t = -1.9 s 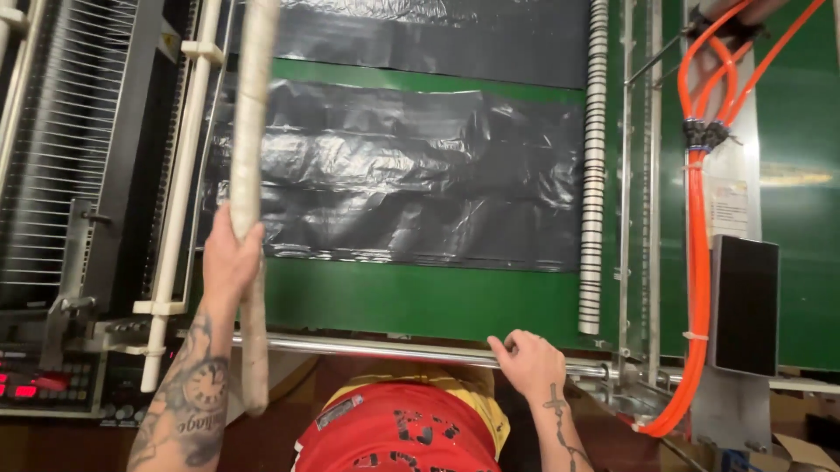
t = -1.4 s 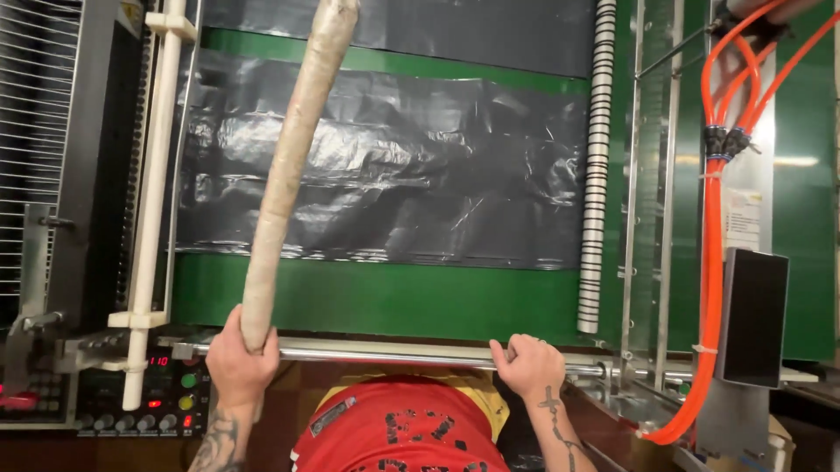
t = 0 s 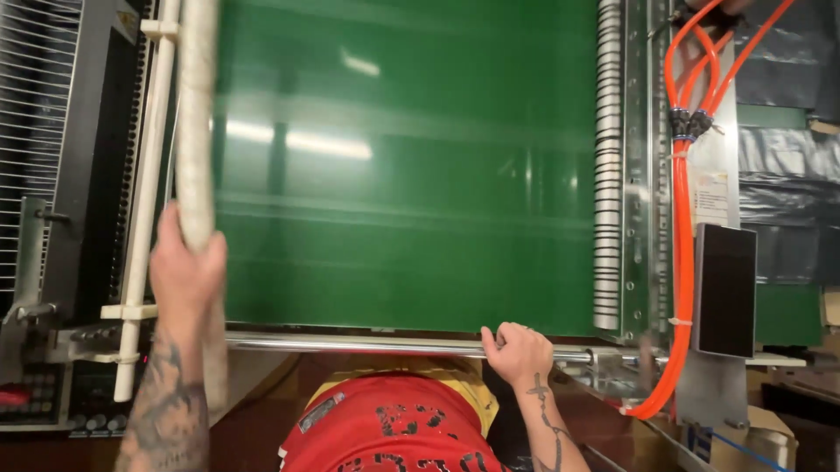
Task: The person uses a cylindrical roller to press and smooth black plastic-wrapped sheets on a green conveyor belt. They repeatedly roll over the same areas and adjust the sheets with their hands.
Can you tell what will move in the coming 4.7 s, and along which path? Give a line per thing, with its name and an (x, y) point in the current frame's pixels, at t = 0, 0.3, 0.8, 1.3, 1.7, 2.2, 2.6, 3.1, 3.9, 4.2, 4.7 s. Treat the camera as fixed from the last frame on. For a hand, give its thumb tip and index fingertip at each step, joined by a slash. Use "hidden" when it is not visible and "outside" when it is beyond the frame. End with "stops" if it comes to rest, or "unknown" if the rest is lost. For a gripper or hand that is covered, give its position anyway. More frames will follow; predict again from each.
long off-white wrapped roller stick: (196, 184) (210, 114) (510, 147) (321, 221) (274, 226) (206, 188) (265, 97) (476, 157) (200, 176) (216, 124) (477, 166)
left hand: (215, 241)/(186, 202) (237, 137)/(207, 109) (514, 157)/(504, 141) (302, 293)/(291, 250) (271, 320)/(244, 288) (227, 270)/(188, 236) (284, 127)/(259, 93) (491, 156)/(477, 128) (227, 241)/(192, 206) (242, 165)/(206, 128) (491, 168)/(470, 140)
right hand: (487, 331)/(507, 352) (488, 330)/(506, 352) (485, 335)/(507, 353) (456, 281)/(474, 262) (436, 266)/(466, 236) (454, 262)/(466, 241) (455, 267)/(466, 245) (455, 265)/(465, 264) (454, 268)/(470, 248) (456, 268)/(469, 253) (462, 266)/(472, 273)

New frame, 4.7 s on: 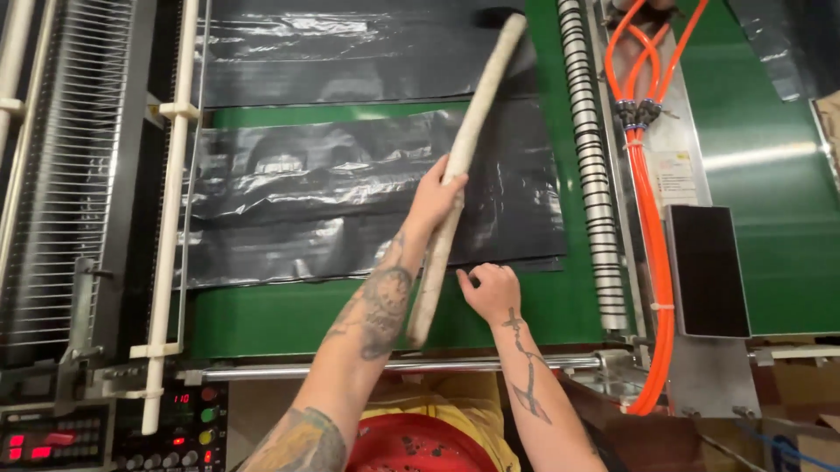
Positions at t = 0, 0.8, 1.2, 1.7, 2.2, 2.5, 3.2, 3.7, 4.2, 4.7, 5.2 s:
long off-white wrapped roller stick: (454, 177) (168, 216) (215, 168) (464, 161) (264, 228) (188, 222) (443, 155) (338, 230) (171, 228) (347, 156) (392, 176)
left hand: (465, 176)/(446, 156) (213, 272)/(165, 250) (244, 189)/(205, 166) (473, 161)/(453, 143) (279, 267)/(252, 237) (222, 265)/(179, 238) (455, 161)/(430, 141) (343, 241)/(332, 216) (208, 258)/(157, 232) (365, 170)/(336, 155) (397, 181)/(385, 163)
right hand: (457, 275)/(469, 282) (456, 282)/(468, 267) (459, 276)/(465, 269) (464, 273)/(465, 273) (467, 265)/(477, 252) (462, 276)/(474, 264) (470, 277)/(476, 269) (474, 273)/(487, 251) (466, 281)/(477, 263) (470, 281)/(479, 264) (466, 280)/(480, 276)

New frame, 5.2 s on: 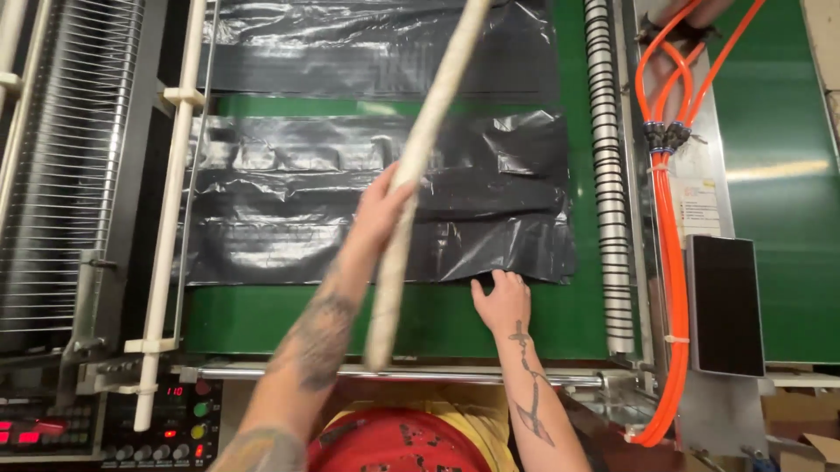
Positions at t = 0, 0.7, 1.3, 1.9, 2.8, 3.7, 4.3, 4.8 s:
long off-white wrapped roller stick: (407, 177) (176, 210) (439, 148) (330, 204) (294, 156) (308, 263) (202, 159) (477, 181)
left hand: (413, 184)/(399, 162) (215, 256)/(168, 231) (424, 202)/(414, 182) (329, 244)/(317, 213) (308, 166)/(289, 155) (301, 303)/(290, 270) (225, 186)/(191, 164) (488, 171)/(477, 158)
right hand: (475, 286)/(489, 282) (467, 287)/(480, 264) (472, 289)/(485, 269) (467, 281)/(474, 286) (467, 287)/(478, 268) (470, 276)/(476, 271) (458, 291)/(474, 268) (465, 293)/(474, 290)

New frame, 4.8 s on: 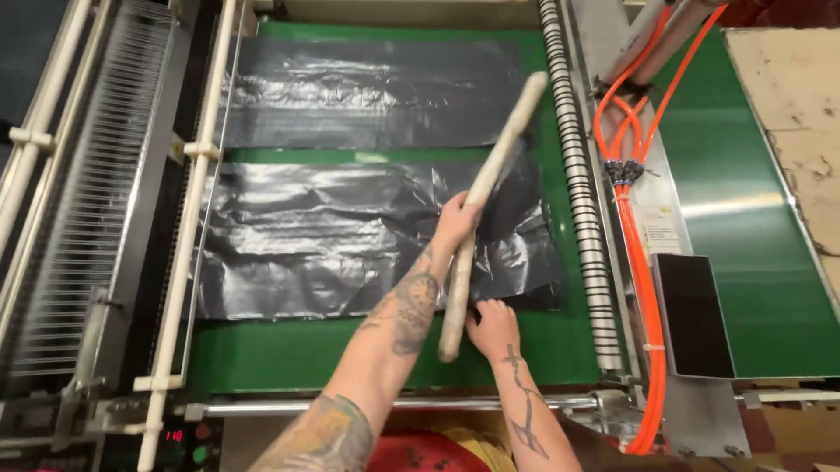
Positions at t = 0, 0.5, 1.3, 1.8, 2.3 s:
long off-white wrapped roller stick: (471, 210) (334, 278) (275, 208) (457, 219) (275, 316)
left hand: (481, 199)/(470, 190) (324, 329)/(313, 301) (293, 220)/(267, 206) (468, 213)/(459, 201) (282, 360)/(261, 333)

